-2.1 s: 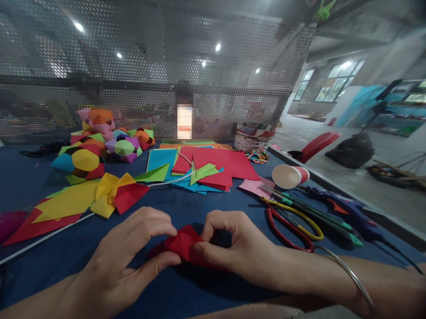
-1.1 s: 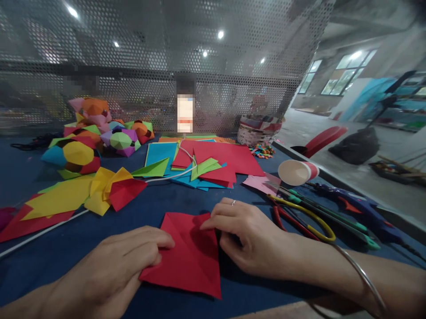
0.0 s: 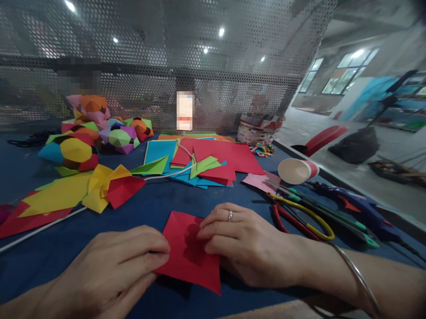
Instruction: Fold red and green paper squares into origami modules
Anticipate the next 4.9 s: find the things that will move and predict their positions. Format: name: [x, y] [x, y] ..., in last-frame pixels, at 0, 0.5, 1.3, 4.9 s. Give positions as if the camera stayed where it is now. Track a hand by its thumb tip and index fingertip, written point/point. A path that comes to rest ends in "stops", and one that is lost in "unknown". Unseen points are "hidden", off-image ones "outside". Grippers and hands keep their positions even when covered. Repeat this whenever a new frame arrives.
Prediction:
left hand: [149, 255]/[167, 266] [159, 265]/[165, 277] [163, 243]/[156, 257] [135, 294]/[184, 281]
right hand: [206, 255]/[204, 261] [201, 263]/[204, 269] [206, 243]/[222, 253] [246, 291]/[228, 295]

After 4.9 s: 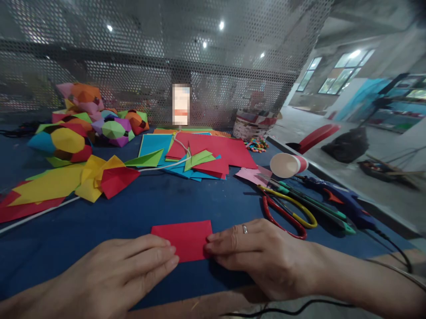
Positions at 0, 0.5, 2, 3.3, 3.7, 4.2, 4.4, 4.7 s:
left hand: [126, 276]/[173, 264] [156, 278]/[185, 261] [123, 282]/[172, 267] unknown
right hand: [231, 271]/[214, 275] [212, 267]/[200, 268] [214, 274]/[197, 268] [211, 277]/[189, 266] [216, 279]/[202, 275] [236, 265]/[228, 276] [229, 243]/[221, 252] [192, 233]/[205, 226]

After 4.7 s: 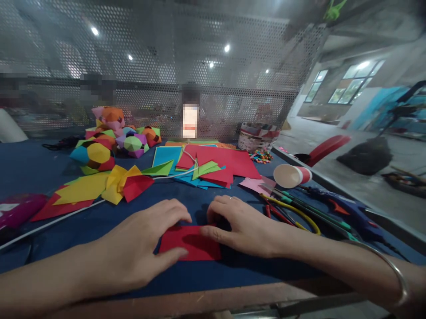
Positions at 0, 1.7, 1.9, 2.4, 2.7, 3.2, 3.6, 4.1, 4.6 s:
red paper square: [190, 243] [195, 238] [198, 219] [197, 224] [195, 230] [196, 244] [196, 236] stops
left hand: [179, 243]/[189, 231] [169, 222]/[198, 227] [163, 226]/[186, 223] [169, 220]/[183, 228] [166, 226]/[194, 235] [172, 247]/[182, 254] [177, 227]/[177, 228] [176, 226]/[175, 234] [174, 224]/[171, 235]
right hand: [199, 234]/[211, 230] [209, 234]/[196, 218] [224, 222]/[201, 214] [217, 213]/[209, 216] [216, 225]/[207, 237] [213, 259]/[214, 270] [207, 233]/[224, 239] [212, 226]/[218, 234] [214, 226]/[220, 235]

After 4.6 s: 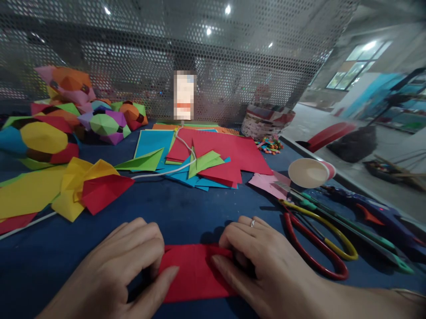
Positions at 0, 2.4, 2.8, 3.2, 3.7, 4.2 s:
right hand: [220, 250]/[231, 269] [216, 303]/[200, 304] outside/[190, 317] outside/[189, 310] outside/[223, 315] outside/[241, 311]

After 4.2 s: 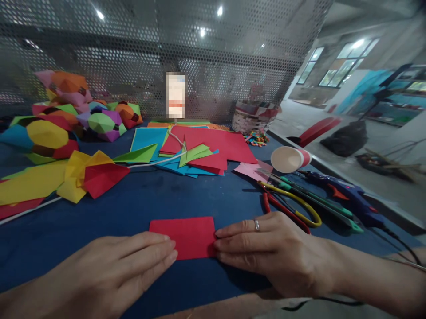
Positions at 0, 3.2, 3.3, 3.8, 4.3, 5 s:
left hand: [138, 297]/[174, 260] [80, 285]/[152, 276] [84, 283]/[153, 278] [177, 259]/[183, 224] [177, 257]/[182, 225] [177, 222]/[173, 231]
right hand: [236, 276]/[217, 261] [231, 259]/[231, 273] [237, 263]/[242, 276] [194, 240]/[204, 217] [199, 231]/[209, 228] [208, 217]/[207, 229]

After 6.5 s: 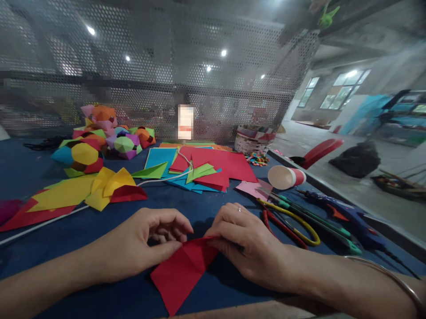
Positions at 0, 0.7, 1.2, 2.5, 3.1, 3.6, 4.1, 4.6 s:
red paper square: [186, 266] [186, 258] [179, 264] [185, 238] [183, 239] [183, 236] [185, 235] [191, 230]
left hand: [187, 247]/[189, 240] [190, 238]/[189, 228] [180, 213]/[184, 210] unknown
right hand: [209, 235]/[204, 244] [200, 258]/[202, 245] [212, 275]/[206, 275] [196, 246]/[209, 255] [198, 242]/[206, 250] [197, 242]/[208, 250] [196, 245]/[206, 249] [201, 226]/[209, 231]

